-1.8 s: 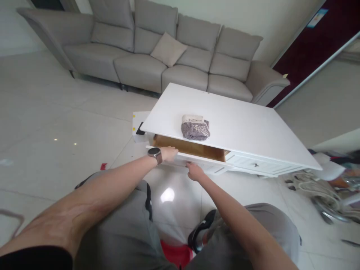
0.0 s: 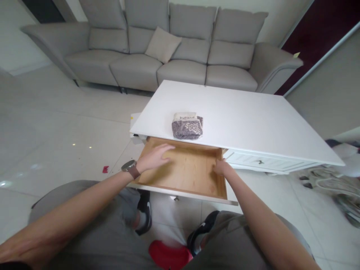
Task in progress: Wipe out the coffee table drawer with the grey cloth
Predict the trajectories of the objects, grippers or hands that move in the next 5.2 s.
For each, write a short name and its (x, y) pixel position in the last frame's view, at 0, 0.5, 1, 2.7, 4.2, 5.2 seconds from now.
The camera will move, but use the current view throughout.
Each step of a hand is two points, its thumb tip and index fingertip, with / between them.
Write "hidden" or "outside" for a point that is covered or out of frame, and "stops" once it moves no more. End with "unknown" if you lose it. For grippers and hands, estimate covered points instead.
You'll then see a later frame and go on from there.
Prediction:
grey patterned cloth: (187, 126) (186, 125) (191, 146) (205, 159) (158, 159) (161, 167)
left hand: (170, 159)/(174, 152) (192, 145)/(193, 122) (182, 162)/(196, 151) (209, 173)/(215, 157) (161, 174)/(166, 152) (161, 181)/(171, 166)
right hand: (215, 166)/(215, 163) (214, 172)/(214, 166) (214, 174)/(215, 167) (215, 169)/(216, 165) stops

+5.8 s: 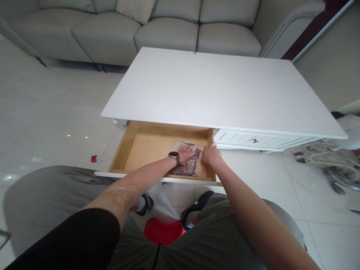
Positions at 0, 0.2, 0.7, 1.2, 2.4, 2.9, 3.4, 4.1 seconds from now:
grey patterned cloth: (185, 158) (195, 159) (196, 159) (196, 142) (146, 139) (145, 144) (143, 155) (150, 154)
left hand: (183, 172)/(196, 154) (194, 173)/(209, 159) (201, 175)/(206, 158) (206, 151)/(206, 139) (146, 150)/(153, 132) (148, 161)/(154, 137) (140, 170)/(154, 150) (148, 167)/(160, 148)

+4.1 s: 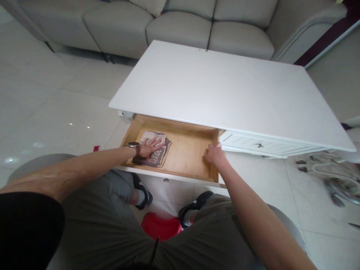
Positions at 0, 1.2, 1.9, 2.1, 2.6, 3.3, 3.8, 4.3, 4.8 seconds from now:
grey patterned cloth: (154, 149) (199, 157) (199, 148) (199, 143) (188, 141) (150, 135) (151, 136) (146, 146) (148, 149)
left hand: (150, 162)/(164, 144) (200, 173)/(209, 158) (203, 164)/(210, 147) (205, 155)/(211, 140) (189, 154)/(197, 138) (151, 146)/(158, 129) (148, 149)/(159, 131) (141, 160)/(157, 142) (144, 163)/(159, 144)

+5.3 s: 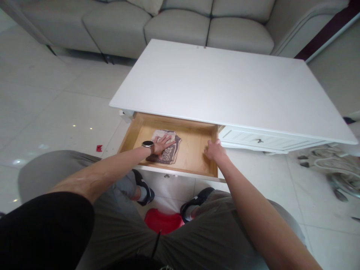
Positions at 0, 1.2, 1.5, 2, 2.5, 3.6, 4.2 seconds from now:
grey patterned cloth: (165, 147) (198, 149) (199, 141) (198, 141) (162, 135) (147, 146) (172, 148)
left hand: (161, 161)/(175, 142) (203, 166)/(209, 146) (204, 153)/(210, 138) (200, 154)/(207, 136) (167, 147)/(169, 128) (145, 162)/(157, 142) (172, 163)/(181, 142)
right hand: (206, 149)/(210, 144) (211, 148)/(209, 144) (209, 149)/(210, 145) (212, 148)/(210, 146) stops

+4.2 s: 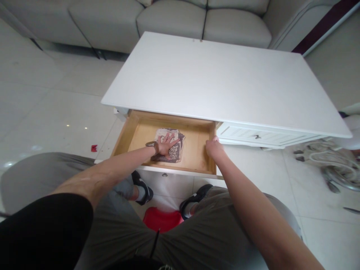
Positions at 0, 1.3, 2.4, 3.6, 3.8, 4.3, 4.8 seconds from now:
grey patterned cloth: (169, 146) (194, 140) hidden (205, 129) (205, 130) (170, 125) (142, 122)
left hand: (170, 161)/(179, 140) (200, 157)/(201, 137) unknown
right hand: (212, 145)/(210, 144) (206, 148)/(207, 140) (212, 127)/(210, 126) (216, 125)/(215, 125) (215, 124)/(215, 125) (214, 126)/(213, 125) (213, 140)/(214, 134)

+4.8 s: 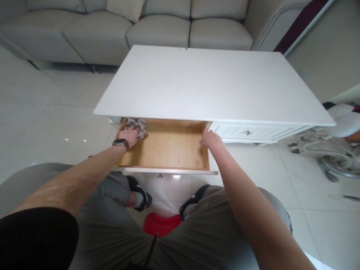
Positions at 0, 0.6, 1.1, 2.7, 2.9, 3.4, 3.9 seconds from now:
grey patterned cloth: (136, 128) (139, 137) (154, 129) hidden (159, 125) (132, 128) (121, 128)
left hand: (138, 136)/(140, 130) (143, 138)/(143, 135) (150, 120)/(149, 119) unknown
right hand: (204, 140)/(205, 134) (205, 147)/(206, 141) stops

